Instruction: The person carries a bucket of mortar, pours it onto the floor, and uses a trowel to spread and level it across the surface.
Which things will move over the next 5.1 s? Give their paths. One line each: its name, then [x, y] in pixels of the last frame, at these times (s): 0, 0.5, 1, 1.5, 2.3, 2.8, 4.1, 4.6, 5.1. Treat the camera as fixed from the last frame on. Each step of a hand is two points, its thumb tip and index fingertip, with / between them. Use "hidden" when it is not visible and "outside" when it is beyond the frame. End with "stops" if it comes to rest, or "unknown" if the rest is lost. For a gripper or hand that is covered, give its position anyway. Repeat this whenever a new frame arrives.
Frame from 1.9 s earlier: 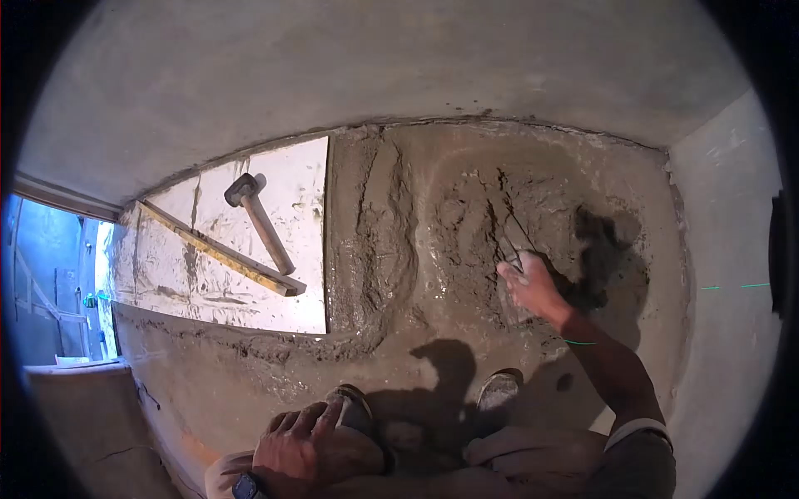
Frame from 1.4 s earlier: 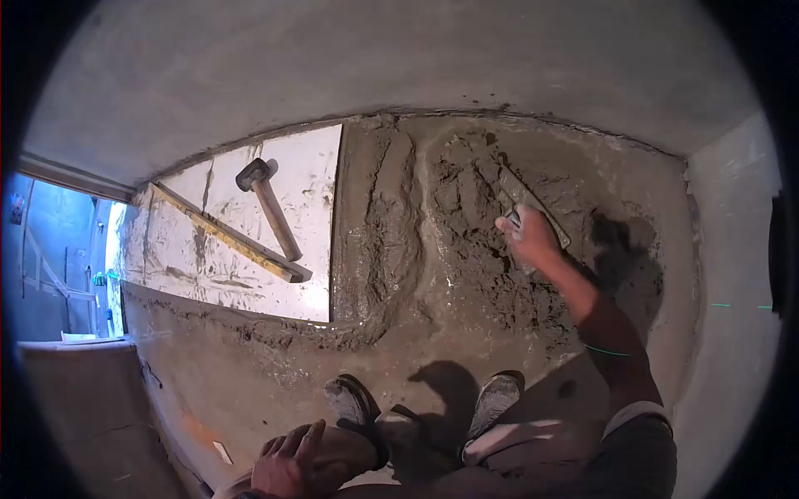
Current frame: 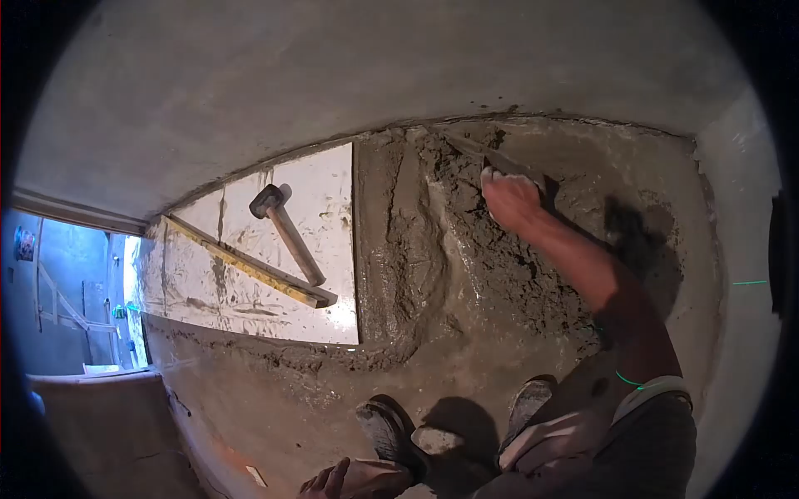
long rectangular trowel: [494, 163] [505, 159] [480, 155] [470, 154] [510, 157] [548, 176] [595, 202] [561, 172] [565, 156]
left hand: [363, 496]/[344, 460] [361, 494]/[339, 459] [369, 493]/[349, 455] [372, 496]/[351, 458] [378, 496]/[362, 457] [378, 484]/[370, 442] [380, 446]/[382, 405] [385, 459]/[380, 417] [374, 462]/[365, 425]
right hand: [498, 190]/[494, 175] [494, 196]/[509, 194] [476, 195]/[479, 180] [473, 194]/[474, 186] [504, 193]/[507, 188] [534, 213]/[548, 210] [561, 218]/[575, 222] [545, 198]/[550, 193] [551, 189]/[554, 181]

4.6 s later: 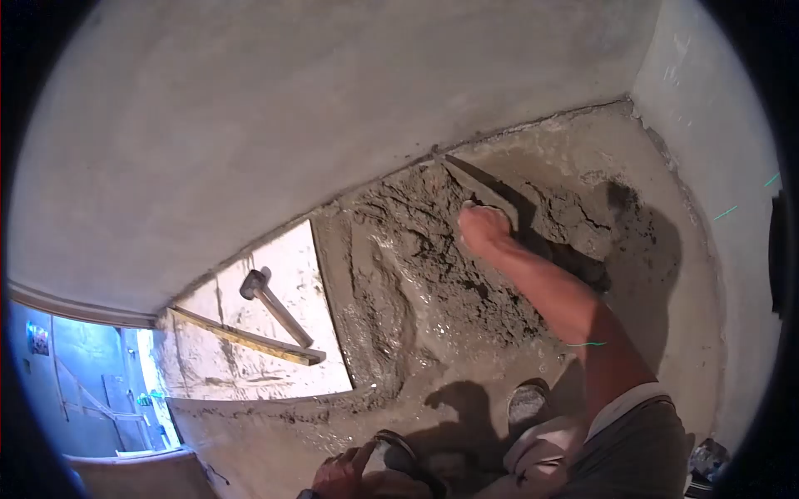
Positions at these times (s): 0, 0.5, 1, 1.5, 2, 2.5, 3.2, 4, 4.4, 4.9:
long rectangular trowel: [481, 195] [476, 181] [486, 189] [496, 184] [453, 202] [452, 189] [492, 179] [425, 287] [476, 227] [554, 296]
left hand: [380, 477]/[368, 442] [374, 482]/[360, 452] [380, 478]/[363, 448] [384, 486]/[369, 450] [382, 485]/[363, 447] [369, 493]/[353, 456] [372, 488]/[360, 453] [368, 487]/[359, 448] [348, 495]/[335, 461] [358, 490]/[354, 451]
right hand: [471, 224]/[477, 216] [469, 216]/[474, 206] [481, 227]/[486, 213] [485, 216]/[500, 213] [435, 225]/[453, 226] [447, 223]/[460, 217] [500, 214]/[517, 215] [442, 310]/[464, 304] [488, 260]/[515, 254] [551, 315]/[562, 313]

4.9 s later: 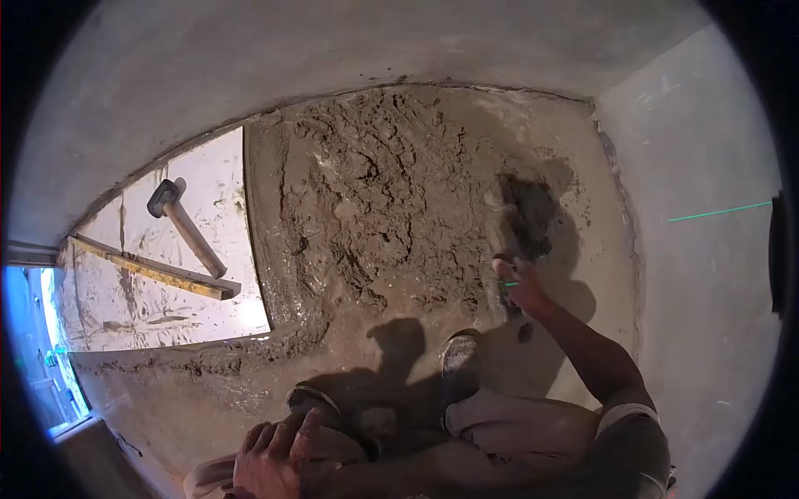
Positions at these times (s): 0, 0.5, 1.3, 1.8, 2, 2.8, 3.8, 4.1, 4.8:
long rectangular trowel: [502, 247] [487, 219] [398, 148] [394, 167] [392, 166] [415, 216] [432, 261] [437, 277] [565, 218]
left hand: [316, 464]/[305, 411] [323, 448]/[313, 406] [346, 474]/[311, 437] [353, 479]/[317, 439] [355, 477]/[318, 436] [358, 469]/[325, 431] [342, 441]/[323, 396] [347, 441]/[326, 391] [330, 455]/[314, 406]
right hand: [498, 264]/[506, 266] [484, 228]/[494, 245] [390, 175]/[410, 184] [413, 195]/[431, 194] [413, 205]/[428, 198] [427, 244]/[437, 229] [451, 296]/[460, 282] [463, 314]/[472, 298] [560, 226]/[566, 243]

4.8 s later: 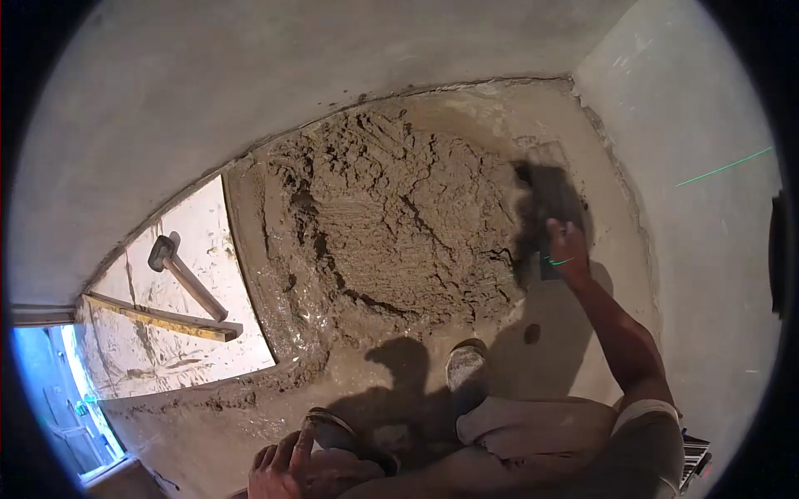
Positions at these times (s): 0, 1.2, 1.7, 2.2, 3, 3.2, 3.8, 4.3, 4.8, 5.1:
long rectangular trowel: [553, 210] [489, 174] [464, 133] [482, 120] [446, 142] [423, 134] [355, 226] [357, 163] [341, 247] [388, 307]
right hand: [548, 220]/[559, 235] [468, 183]/[473, 192] [440, 159]/[444, 155] [459, 153]/[476, 155] [439, 138]/[455, 156] [425, 131]/[429, 143] [361, 220]/[367, 221] [346, 164]/[361, 156] [354, 251]/[359, 236] [397, 312]/[393, 290]

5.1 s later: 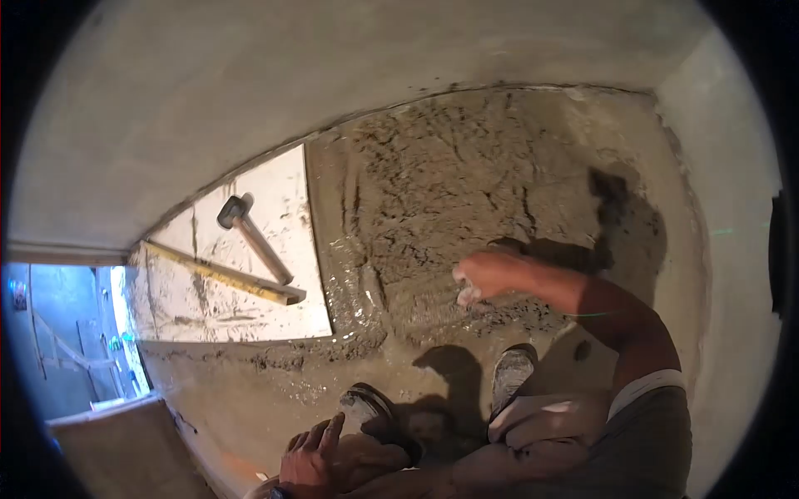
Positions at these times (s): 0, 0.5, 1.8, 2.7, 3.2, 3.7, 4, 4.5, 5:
long rectangular trowel: [456, 299] [529, 260] [480, 199] [428, 286] [422, 223] [429, 268] [438, 261] [440, 173] [390, 250]
left hand: [348, 458]/[336, 418] [346, 430]/[344, 402] [379, 438]/[365, 394] [388, 443]/[375, 401] [382, 444]/[370, 401] [362, 440]/[362, 398] [369, 434]/[360, 391] [356, 425]/[360, 377] [341, 424]/[336, 373]
right hand: [464, 305]/[464, 283] [541, 281]/[544, 258] [487, 194]/[498, 200] [444, 292]/[454, 278] [438, 234]/[442, 219] [438, 276]/[445, 258] [453, 268]/[459, 248] [423, 157]/[441, 151] [406, 257]/[412, 241]

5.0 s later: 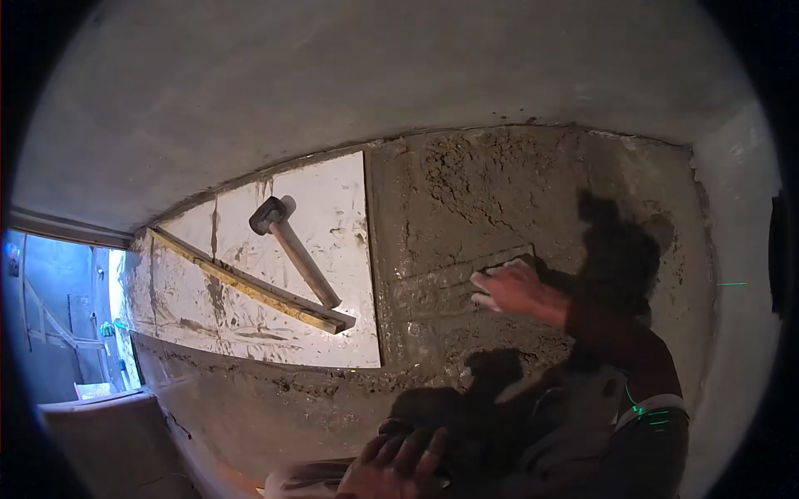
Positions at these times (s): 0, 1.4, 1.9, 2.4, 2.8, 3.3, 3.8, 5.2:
long rectangular trowel: [462, 287] [451, 196] [589, 194] [559, 194] [441, 211] [523, 192] [583, 247] [604, 190]
left hand: [437, 480]/[441, 432] outside/[451, 450] [482, 498]/[505, 448] [476, 494]/[496, 441] [448, 498]/[461, 450] [447, 488]/[455, 438] [500, 462]/[511, 415] [450, 467]/[441, 425]
right hand: [480, 297]/[485, 279] [448, 216]/[445, 200] [584, 195]/[588, 190] [553, 189]/[561, 191] [434, 204]/[444, 211] [523, 204]/[535, 201] [592, 246]/[589, 249] [611, 191]/[607, 192]

